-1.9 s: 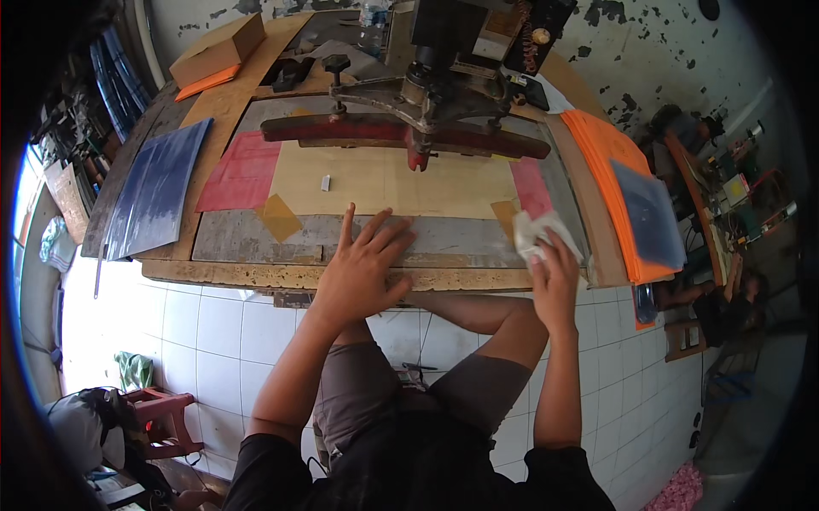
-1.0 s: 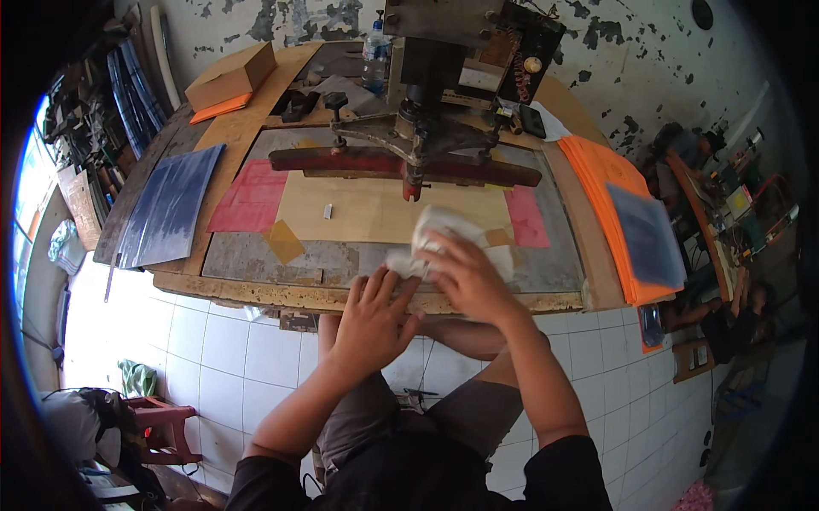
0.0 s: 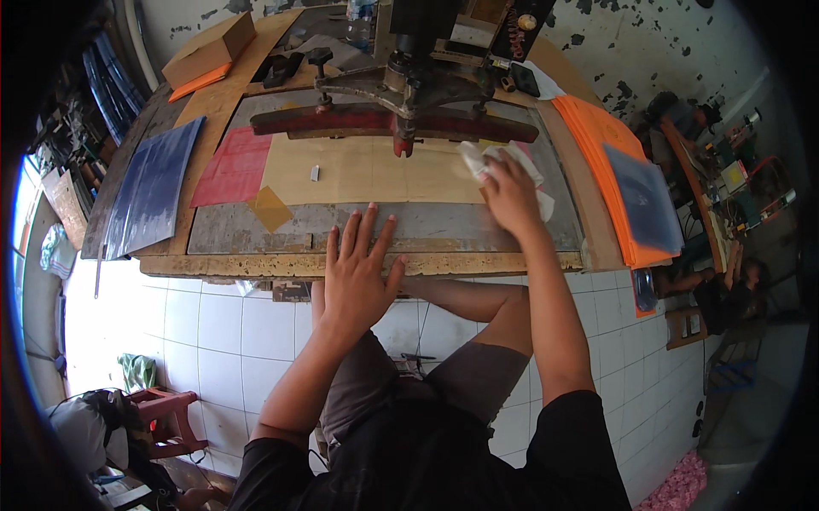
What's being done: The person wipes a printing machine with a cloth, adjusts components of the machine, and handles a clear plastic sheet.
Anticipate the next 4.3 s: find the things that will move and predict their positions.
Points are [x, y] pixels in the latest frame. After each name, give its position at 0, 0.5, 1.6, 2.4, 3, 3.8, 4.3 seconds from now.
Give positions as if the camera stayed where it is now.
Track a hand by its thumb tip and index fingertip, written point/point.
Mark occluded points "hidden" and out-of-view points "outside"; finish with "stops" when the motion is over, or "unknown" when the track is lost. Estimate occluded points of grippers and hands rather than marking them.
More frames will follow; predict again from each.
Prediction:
white cloth: [507, 174] [504, 223] [566, 233] [593, 230] [567, 235] [437, 237] [402, 200]
left hand: [398, 258]/[390, 216] [388, 253]/[376, 213] [359, 301]/[357, 249] [334, 194]/[323, 170] [361, 250]/[357, 227] [372, 266]/[372, 238] [379, 270]/[375, 241]
right hand: [482, 186]/[480, 164] [481, 252]/[479, 227] [590, 232]/[600, 212] [523, 177]/[534, 157] [572, 232]/[597, 209] [425, 273]/[424, 225] [400, 226]/[386, 198]

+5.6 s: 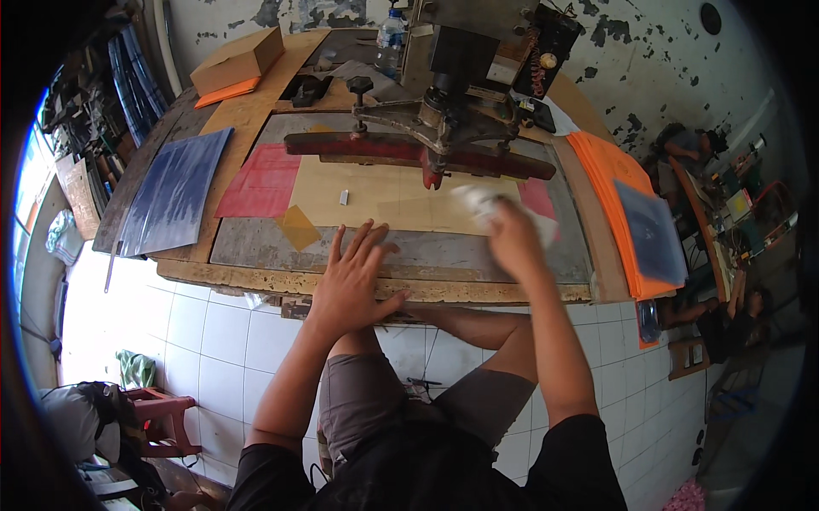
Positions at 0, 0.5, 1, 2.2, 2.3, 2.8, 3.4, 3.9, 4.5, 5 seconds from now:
white cloth: [499, 211] [429, 257] [469, 287] [545, 275] [526, 273] [528, 297] [621, 261] stops
clear plastic sheet: [442, 259] [440, 261] [444, 258] [440, 261] [440, 262] [441, 261] [442, 259] [438, 261] [415, 256] [415, 257]
left hand: [401, 293]/[393, 247] [409, 297]/[379, 222] [405, 285]/[396, 240] unknown
right hand: [491, 222]/[491, 207] [426, 289]/[407, 263] [470, 317]/[453, 289] [538, 290]/[545, 265] [517, 295]/[524, 266] [530, 319]/[521, 293] [617, 267]/[640, 246] [489, 275]/[491, 244] [503, 230]/[503, 220] [497, 234]/[500, 224]

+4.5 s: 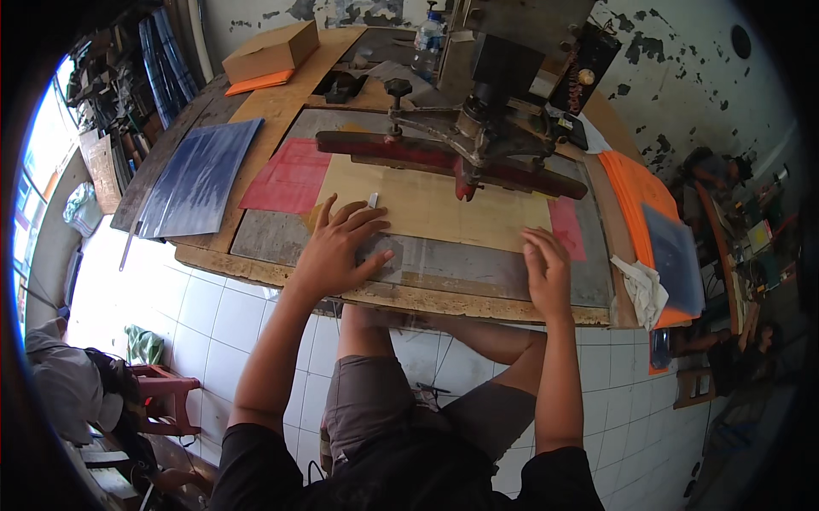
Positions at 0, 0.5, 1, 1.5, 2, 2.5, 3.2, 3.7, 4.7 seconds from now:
clear plastic sheet: [435, 266] [434, 267] [434, 267] [433, 267] [432, 269] [427, 281] stops
left hand: [387, 256]/[383, 228] [386, 260]/[382, 225] [386, 258]/[381, 223] [387, 257]/[379, 222] [382, 255]/[380, 221] [363, 254]/[358, 231] [342, 302]/[323, 283] stops
right hand: [524, 246]/[524, 235] [517, 250]/[521, 239] [517, 248]/[520, 238] [516, 248]/[521, 237] [515, 248]/[519, 236] [514, 269]/[519, 255] [517, 276]/[521, 264] unknown

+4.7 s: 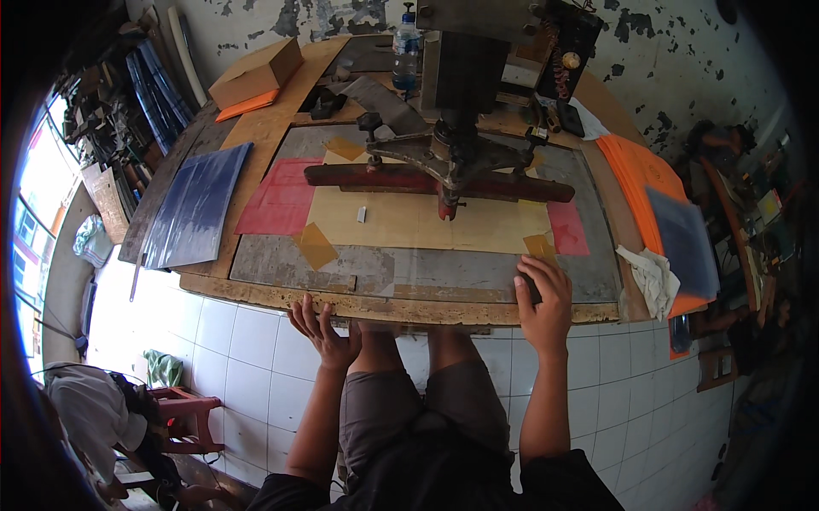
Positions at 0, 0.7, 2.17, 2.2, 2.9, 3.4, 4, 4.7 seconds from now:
clear plastic sheet: [430, 295] [431, 295] [430, 296] [429, 296] [433, 266] [434, 250] stops
left hand: [350, 317]/[325, 303] [351, 318]/[327, 301] [347, 319]/[327, 297] [347, 320]/[327, 297] [330, 209]/[331, 196] [359, 186]/[359, 169] [368, 195]/[370, 183] [376, 210]/[375, 194]
right hand: [519, 279]/[522, 267] [520, 278]/[522, 266] [520, 273]/[522, 264] [520, 274]/[522, 264] [526, 254]/[528, 245] [517, 200]/[520, 184] [515, 204]/[518, 198] [516, 210]/[512, 206]

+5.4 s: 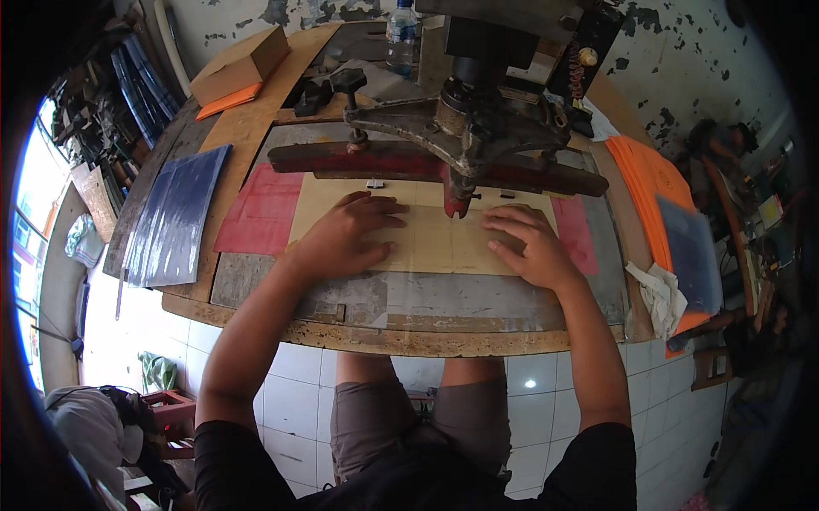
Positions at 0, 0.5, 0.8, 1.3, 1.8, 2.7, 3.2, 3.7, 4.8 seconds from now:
left hand: [386, 248]/[398, 225] [385, 254]/[397, 232] [387, 253]/[399, 230] [382, 251]/[395, 230] [383, 246]/[394, 225] [370, 235]/[379, 214] [366, 227]/[376, 206] [365, 226]/[375, 205] [351, 212]/[357, 198]
right hand: [493, 247]/[487, 228] [489, 255]/[488, 229] [490, 252]/[488, 227] [496, 247]/[492, 225] [497, 246]/[494, 223] [530, 220]/[530, 215] [529, 219]/[527, 213] [536, 218]/[533, 213] [533, 220]/[527, 207]

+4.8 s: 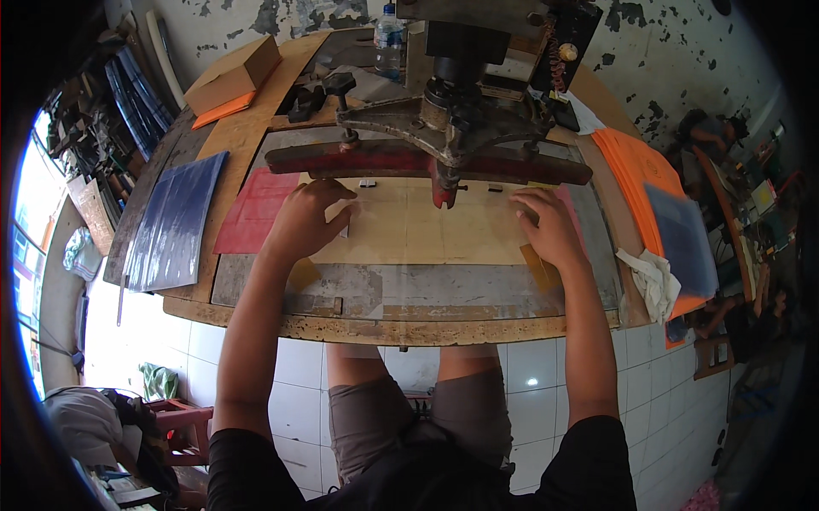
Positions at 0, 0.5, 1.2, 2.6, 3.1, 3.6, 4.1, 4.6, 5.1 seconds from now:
small yellow piece: hidden hidden hidden hidden hidden hidden [566, 116] [468, 226] [466, 225]
left hand: [346, 210]/[351, 197] [343, 214]/[353, 198] [349, 215]/[359, 200] [327, 181]/[323, 152] [354, 193]/[359, 166] [413, 155]/[425, 140] [425, 213]/[432, 190] [449, 233]/[459, 196] [450, 230]/[453, 212]
right hand: [522, 212]/[516, 200] [519, 214]/[515, 202] [518, 214]/[516, 200] [529, 195]/[533, 175] [518, 199]/[523, 177] [564, 108]/[550, 89] [580, 114]/[566, 99] [476, 226]/[474, 210] [472, 228]/[471, 208]

